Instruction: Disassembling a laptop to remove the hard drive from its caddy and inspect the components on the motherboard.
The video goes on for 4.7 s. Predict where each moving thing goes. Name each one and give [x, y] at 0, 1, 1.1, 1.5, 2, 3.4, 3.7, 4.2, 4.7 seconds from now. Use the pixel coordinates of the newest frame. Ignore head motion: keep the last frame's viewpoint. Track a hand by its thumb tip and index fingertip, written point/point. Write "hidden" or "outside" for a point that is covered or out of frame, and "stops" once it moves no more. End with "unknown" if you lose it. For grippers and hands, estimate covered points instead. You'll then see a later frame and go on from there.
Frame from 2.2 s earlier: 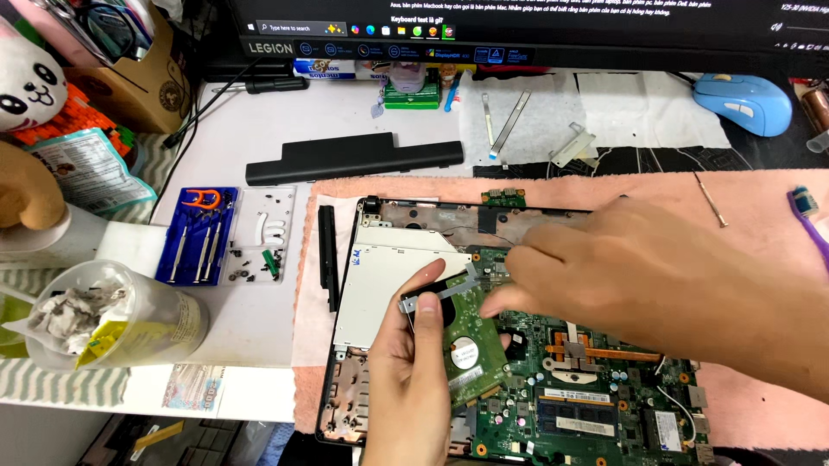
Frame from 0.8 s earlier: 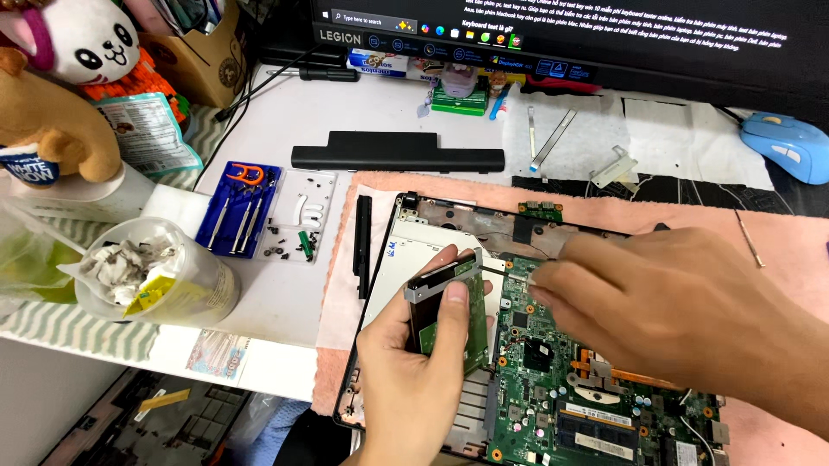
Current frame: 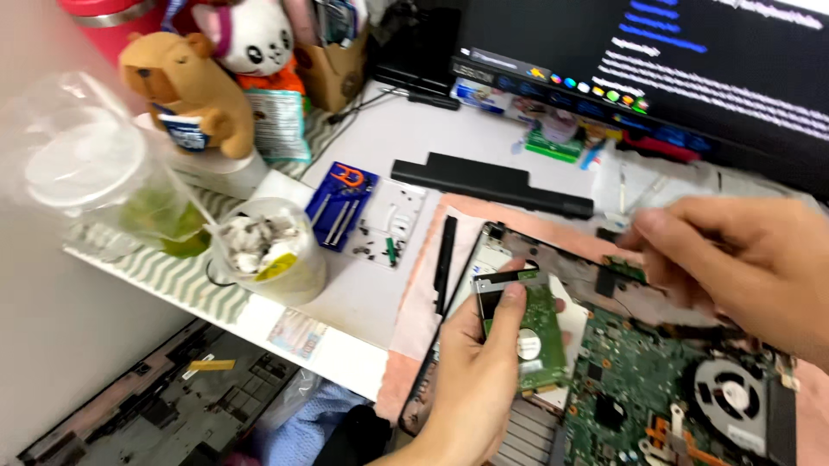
hard drive with green circuit board: [525, 331] [507, 343] [508, 344] [505, 340] [578, 389] [649, 444] [639, 437] [621, 403] [622, 386]
small precision screwdriver: hidden [401, 187] [398, 189] [422, 139] hidden [712, 349] [683, 321] hidden hidden
left hand: [516, 285]/[537, 279] [440, 284]/[512, 258] [444, 286]/[512, 257] [447, 288]/[521, 263] [530, 315]/[561, 303] [638, 397]/[658, 378] [621, 384]/[662, 380] [604, 368]/[632, 351] [608, 374]/[625, 339]
right hand: [639, 216]/[615, 261] [419, 205]/[421, 212] [422, 210]/[422, 215] [431, 171]/[442, 180] [592, 318]/[577, 326] [628, 383]/[619, 371] [692, 374]/[647, 324] [687, 435]/[671, 380] [691, 458]/[669, 401]

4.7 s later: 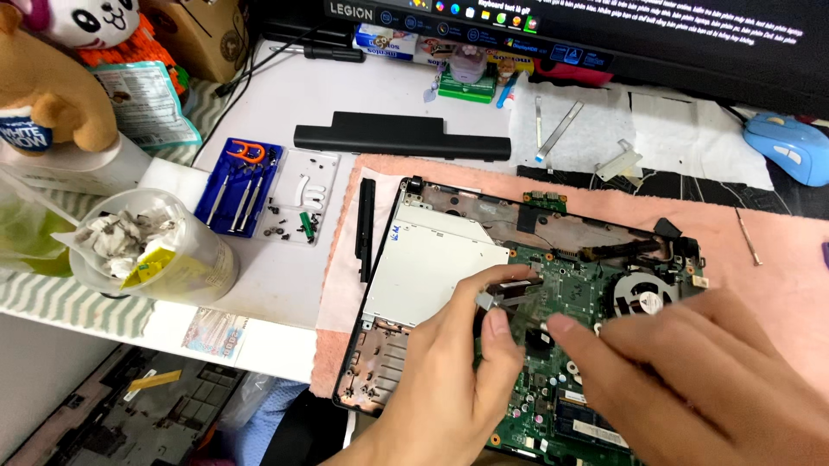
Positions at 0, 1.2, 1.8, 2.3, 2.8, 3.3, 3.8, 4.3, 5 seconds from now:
hard drive with green circuit board: [521, 321] [489, 286] [502, 285] [504, 302] [512, 306] [510, 304] [417, 272] [380, 272] [386, 270]
small precision screwdriver: hidden [543, 338] [551, 344] [526, 324] [527, 326] [538, 316] [399, 232] [303, 172] hidden
left hand: [502, 313]/[524, 273] [487, 307]/[484, 233] [502, 317]/[497, 235] [509, 325]/[510, 248] [508, 330]/[514, 244] [519, 332]/[506, 239] [347, 241]/[405, 200] [308, 260]/[360, 208] [308, 259]/[364, 197]
right hand: [580, 378]/[559, 327] [526, 341]/[522, 344] [524, 343]/[554, 358] [540, 336]/[527, 332] [545, 333]/[531, 363] [550, 311]/[557, 362] [388, 151]/[400, 159] [305, 178]/[309, 177] [332, 129]/[342, 133]

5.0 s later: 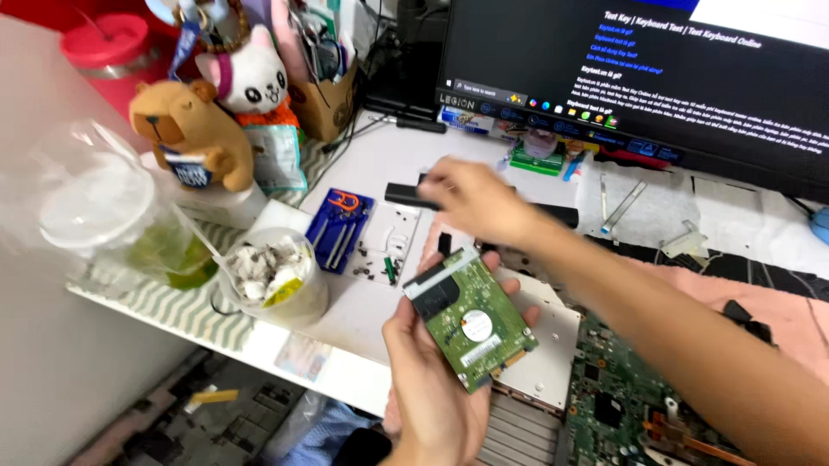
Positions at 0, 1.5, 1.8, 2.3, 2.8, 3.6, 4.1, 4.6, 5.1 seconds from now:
hard drive with green circuit board: [470, 318] [561, 339] [554, 336] [544, 329] [530, 299] [595, 310] [650, 352] [611, 329] [614, 337]
small precision screwdriver: hidden hidden hidden hidden [703, 212] [756, 245] hidden hidden hidden
metal caddy bracket with tab: [684, 243] [684, 243] [684, 243] [684, 243] [677, 241] [676, 277] [697, 395] [682, 367] [679, 385]
left hand: [404, 301]/[454, 251] [575, 417]/[580, 318] [591, 398]/[561, 311] [540, 331]/[535, 286] [508, 302]/[516, 286] [581, 299]/[590, 284] [668, 351]/[659, 348] [648, 370]/[577, 373] [652, 389]/[594, 314]
right hand: [422, 189]/[427, 192] [622, 359]/[618, 361] [606, 367]/[602, 358] [695, 277]/[694, 276] [684, 218]/[678, 225] [731, 247]/[715, 258] outside/[754, 446] [779, 392]/[770, 391] [750, 396]/[741, 390]

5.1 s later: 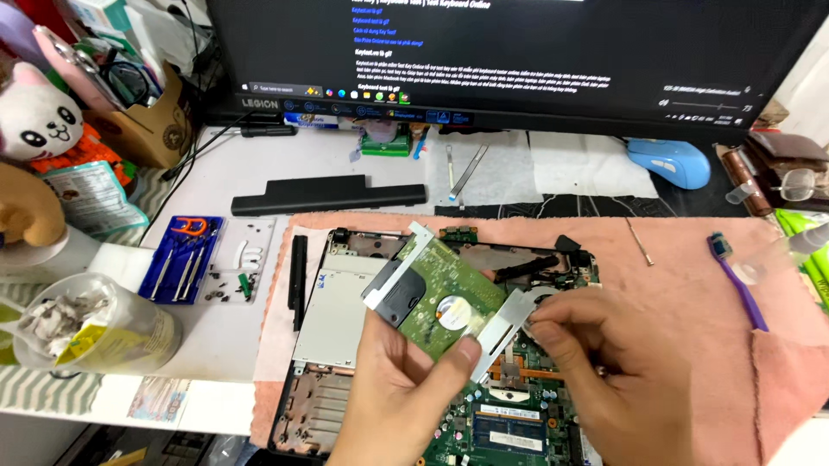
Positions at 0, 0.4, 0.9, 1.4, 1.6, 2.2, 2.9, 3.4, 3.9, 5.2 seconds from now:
small precision screwdriver: hidden hidden [587, 364] [589, 364] [588, 364] [564, 360] [554, 360] [556, 364] [557, 362] [550, 365]
left hand: [470, 344]/[429, 285] [479, 345]/[436, 276] [489, 344]/[449, 277] [483, 346]/[439, 283] [481, 347]/[441, 292] [482, 344]/[426, 362] [482, 346]/[438, 332] [483, 346]/[439, 347] [481, 345]/[433, 362] [488, 348]/[446, 297]
right hand: [544, 327]/[538, 323] [534, 329]/[525, 328] [540, 329]/[533, 323] [539, 333]/[532, 326] [543, 328]/[537, 324] [533, 312]/[526, 310] [524, 310]/[517, 310] [526, 312]/[522, 310] [526, 310]/[522, 309] [528, 303]/[523, 306]

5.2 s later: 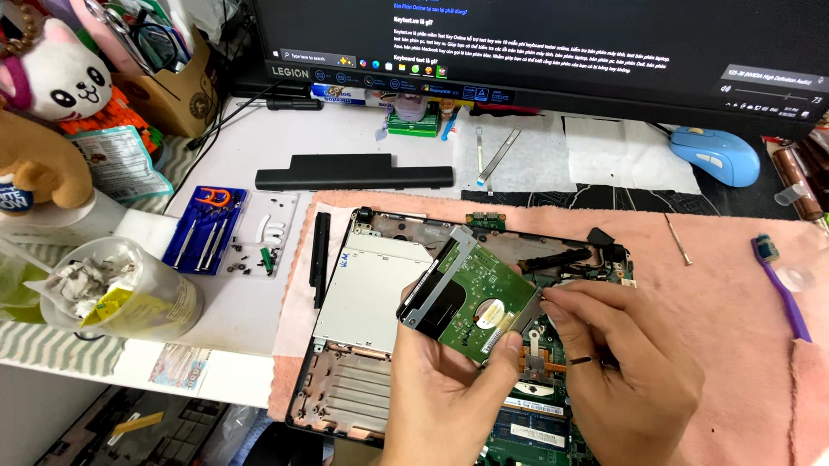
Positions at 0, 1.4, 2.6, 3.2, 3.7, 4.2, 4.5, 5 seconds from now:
hard drive with green circuit board: [470, 298] [457, 286] [454, 282] [460, 284] stops
small precision screwdriver: [582, 360] hidden [595, 430] [601, 433] hidden hidden hidden hidden
metal caddy bracket with tab: [526, 317] [511, 317] stops
left hand: [515, 337]/[472, 282] [502, 326]/[467, 283] [493, 320]/[456, 259] [499, 321]/[472, 256] [493, 317]/[477, 267] [503, 324]/[484, 270] stops
right hand: [562, 294]/[556, 297] [523, 296]/[544, 301] [585, 420]/[570, 382] [582, 417]/[567, 381] [635, 408]/[609, 366] [606, 414]/[592, 385] [595, 412]/[586, 386] [598, 412]/[594, 387]

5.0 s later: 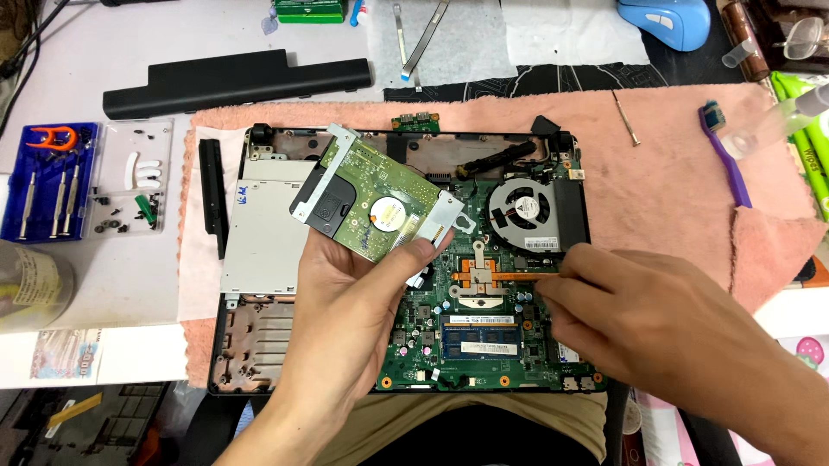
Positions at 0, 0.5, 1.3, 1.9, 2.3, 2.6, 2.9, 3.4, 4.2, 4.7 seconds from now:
small precision screwdriver: hidden hidden [563, 300] [559, 296] [556, 295] [557, 299] [565, 307] [560, 302] [565, 306] [574, 280]
right hand: [547, 312]/[542, 288] [545, 299]/[531, 279] [579, 311]/[564, 297] [575, 309]/[561, 295] [573, 309]/[559, 294] [577, 314]/[563, 302] [584, 313]/[572, 302] [580, 315]/[565, 299] [579, 313]/[566, 299] [596, 300]/[570, 264]

